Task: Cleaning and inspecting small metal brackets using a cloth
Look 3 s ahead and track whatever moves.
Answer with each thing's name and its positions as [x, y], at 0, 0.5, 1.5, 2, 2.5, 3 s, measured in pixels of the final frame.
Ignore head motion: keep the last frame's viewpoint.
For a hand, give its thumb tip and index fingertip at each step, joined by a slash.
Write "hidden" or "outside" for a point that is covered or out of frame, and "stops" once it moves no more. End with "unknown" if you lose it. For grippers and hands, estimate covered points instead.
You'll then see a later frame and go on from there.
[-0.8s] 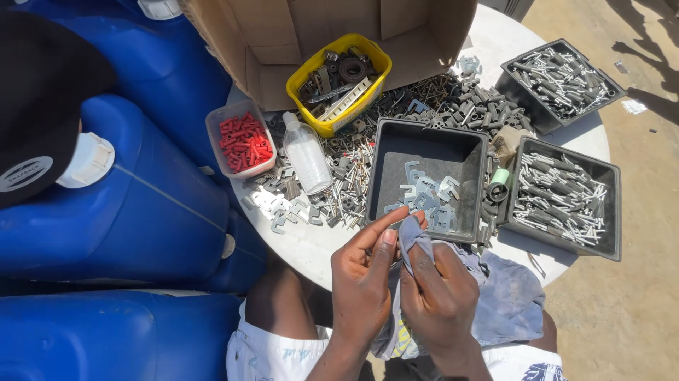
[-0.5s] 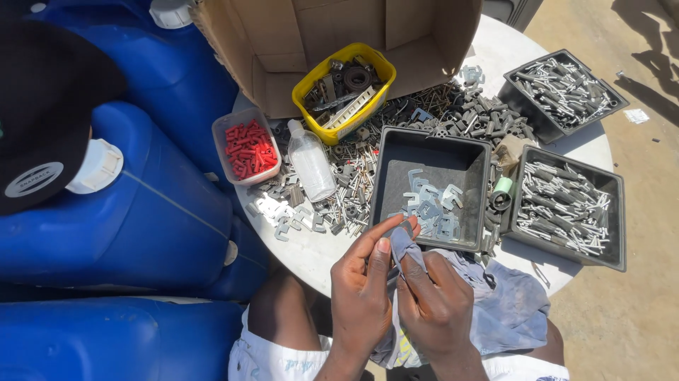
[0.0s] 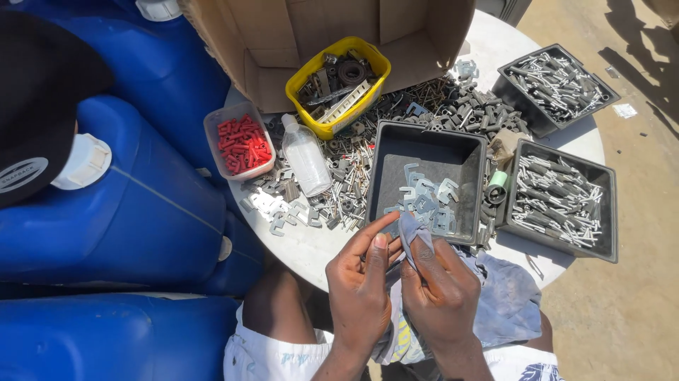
left hand: [382, 235]/[398, 213] [377, 232]/[395, 214] [371, 227]/[384, 211] [379, 236]/[393, 217] [398, 236]/[409, 222] [386, 232]/[399, 219]
right hand: [418, 253]/[409, 242] [414, 260]/[402, 239] [391, 273]/[378, 262] [422, 249]/[412, 230] [422, 260]/[418, 248] [420, 264]/[413, 252]

